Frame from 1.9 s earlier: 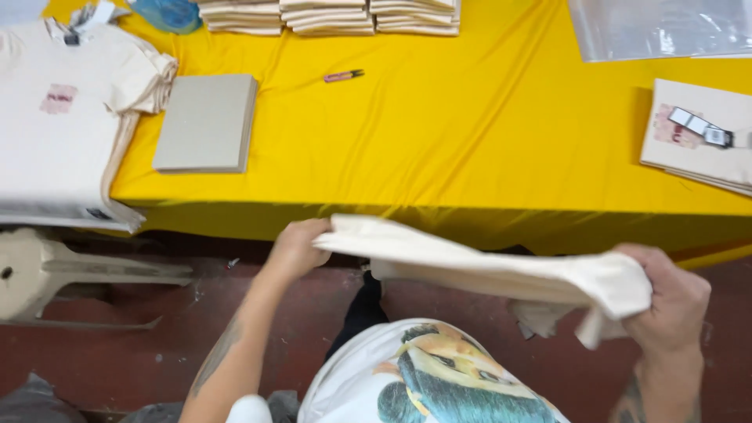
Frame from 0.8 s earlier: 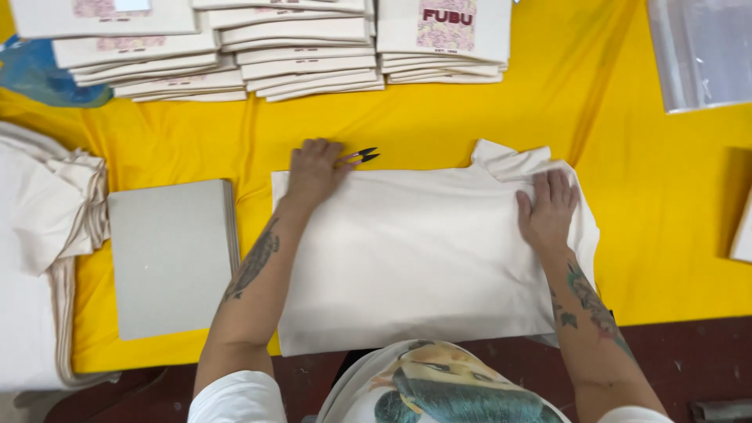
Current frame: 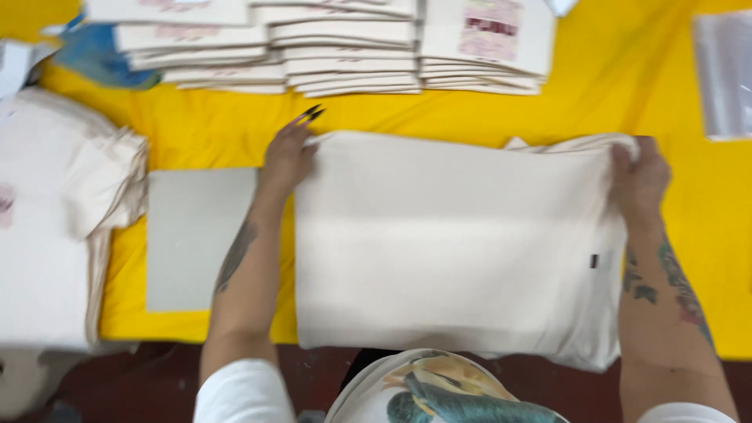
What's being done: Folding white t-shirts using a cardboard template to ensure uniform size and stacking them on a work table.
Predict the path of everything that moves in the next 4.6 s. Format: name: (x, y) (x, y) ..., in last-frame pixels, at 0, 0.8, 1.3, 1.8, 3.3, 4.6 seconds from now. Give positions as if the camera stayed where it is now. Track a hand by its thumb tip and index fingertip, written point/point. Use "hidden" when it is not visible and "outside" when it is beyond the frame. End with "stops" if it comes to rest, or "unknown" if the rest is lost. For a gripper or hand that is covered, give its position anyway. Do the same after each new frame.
cream FUBU t-shirt: (458, 241) (454, 248) (469, 259) (479, 262) (471, 247) (478, 280)
grey cardboard sheet: (200, 239) (208, 233) (287, 157) (512, 271) (553, 273) (531, 304)
left hand: (313, 146)/(311, 128) (262, 229)/(238, 218) (293, 219)/(297, 220) (553, 281)/(574, 262) (589, 234)/(599, 212) (556, 290)/(562, 285)
right hand: (619, 144)/(630, 150) (551, 246)/(572, 226) (637, 321)/(692, 330) (572, 317)/(577, 304) (568, 267)/(586, 247) (625, 272)/(641, 250)

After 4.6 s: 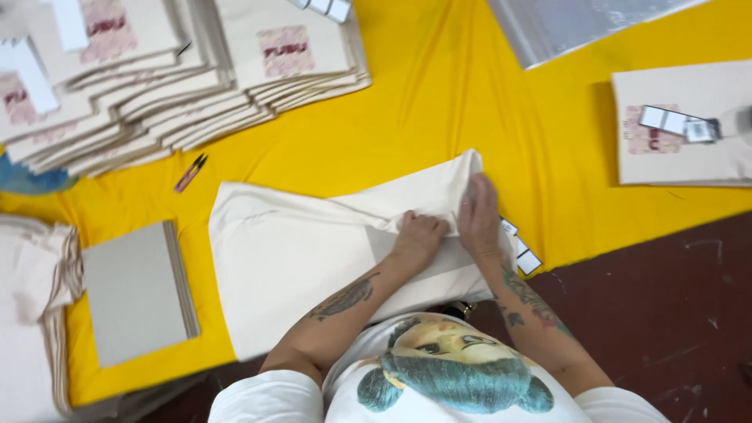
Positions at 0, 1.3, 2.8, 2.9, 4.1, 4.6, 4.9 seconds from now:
cream FUBU t-shirt: (353, 247) (367, 256) (366, 254) (364, 246) (359, 247) stops
left hand: (438, 236)/(444, 231) (231, 252)/(216, 244) (439, 320)/(416, 341) (401, 246)/(416, 241) (225, 301)/(219, 305) (219, 295)/(208, 291) (245, 262)/(237, 248)
right hand: (466, 198)/(474, 176) (433, 221)/(441, 197) (462, 207)/(459, 192) (471, 205)/(465, 197) (462, 208)/(464, 199) stops

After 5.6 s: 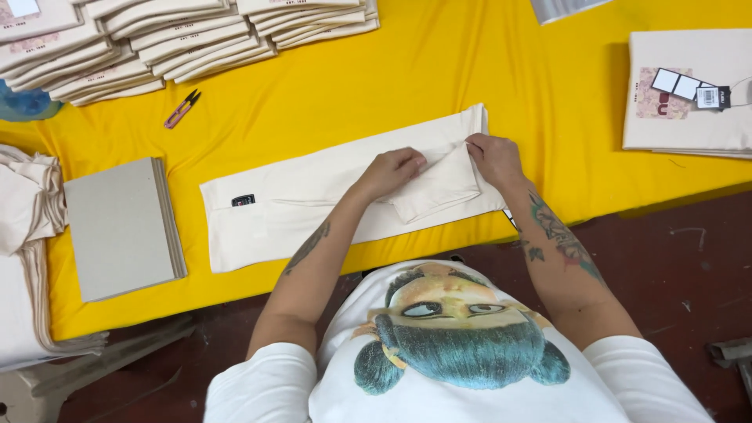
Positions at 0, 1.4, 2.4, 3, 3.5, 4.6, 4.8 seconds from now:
cream FUBU t-shirt: (350, 192) (357, 191) (360, 194) (383, 176) (454, 153) (460, 169) (461, 168)
left hand: (422, 159)/(424, 161) (382, 213)/(386, 186) (246, 200)/(229, 187) (295, 169)/(296, 151) (533, 140)/(515, 132) (460, 234)/(465, 212) (449, 247)/(463, 230)
right hand: (471, 144)/(467, 145) (430, 194)/(452, 182) (386, 241)/(385, 198) (395, 251)/(392, 215) (401, 252)/(407, 233) (454, 181)/(466, 151) (476, 157)/(489, 128)

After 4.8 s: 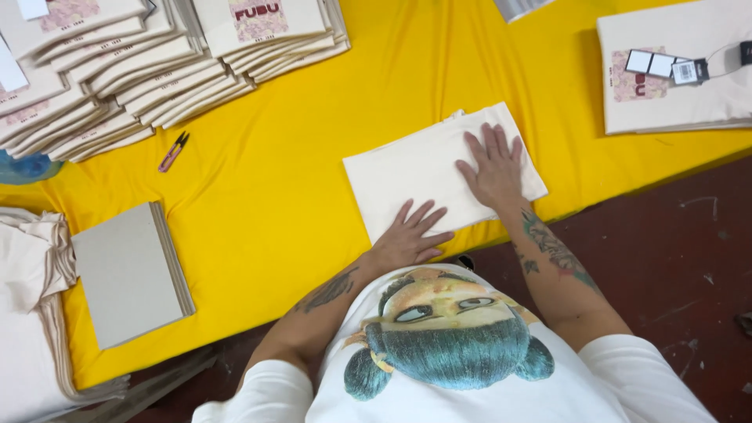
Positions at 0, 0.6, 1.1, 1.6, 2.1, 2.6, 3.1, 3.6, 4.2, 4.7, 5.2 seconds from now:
cream FUBU t-shirt: (444, 174) (444, 177) (458, 154) (405, 178) (402, 177) (401, 176) (407, 171) (402, 179) (389, 188) stops
left hand: (442, 253)/(455, 235) (391, 198)/(386, 187) (379, 173)/(428, 179) (368, 233)/(385, 222) (392, 200)/(393, 180) (425, 135)/(423, 125) (394, 171)/(413, 163) (431, 143)/(429, 140) (411, 139)/(415, 141) (432, 183)/(439, 176) (460, 194)/(463, 192)
right hand: (457, 162)/(466, 132) (456, 181)/(468, 153) (520, 141)/(522, 128) (478, 165)/(489, 161) (463, 193)/(471, 184) (477, 179)/(471, 159) (463, 133)/(479, 121) (441, 137)/(441, 111) (412, 146)/(407, 135) (464, 174)/(460, 165) (448, 164)/(435, 180)

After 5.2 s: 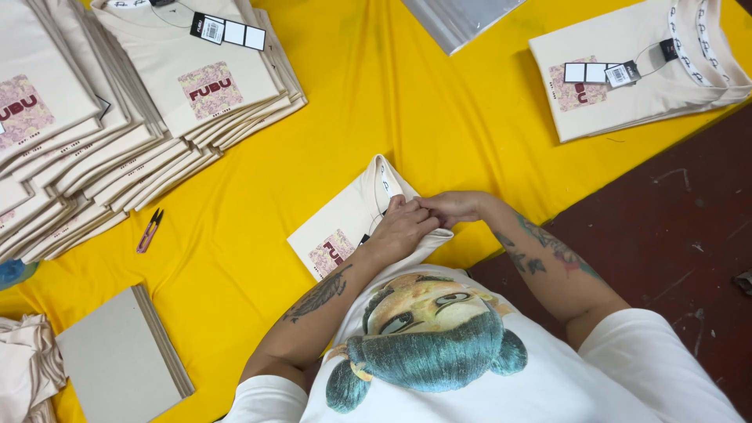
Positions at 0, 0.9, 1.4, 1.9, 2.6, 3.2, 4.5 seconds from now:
cream FUBU t-shirt: (367, 233) (375, 242) (369, 235) (365, 203) (363, 210) (194, 21) (171, 98)
left hand: (433, 227)/(436, 224) (386, 168)/(390, 174) (369, 163)/(358, 158) (304, 169)/(302, 171) (318, 207)/(321, 197) (141, 47)/(112, 22) outside
right hand: (417, 198)/(409, 214) (385, 208)/(388, 205) (429, 189)/(431, 167) (412, 132)/(419, 116) (427, 194)/(432, 175) (434, 196)/(441, 178) (366, 272)/(364, 246)

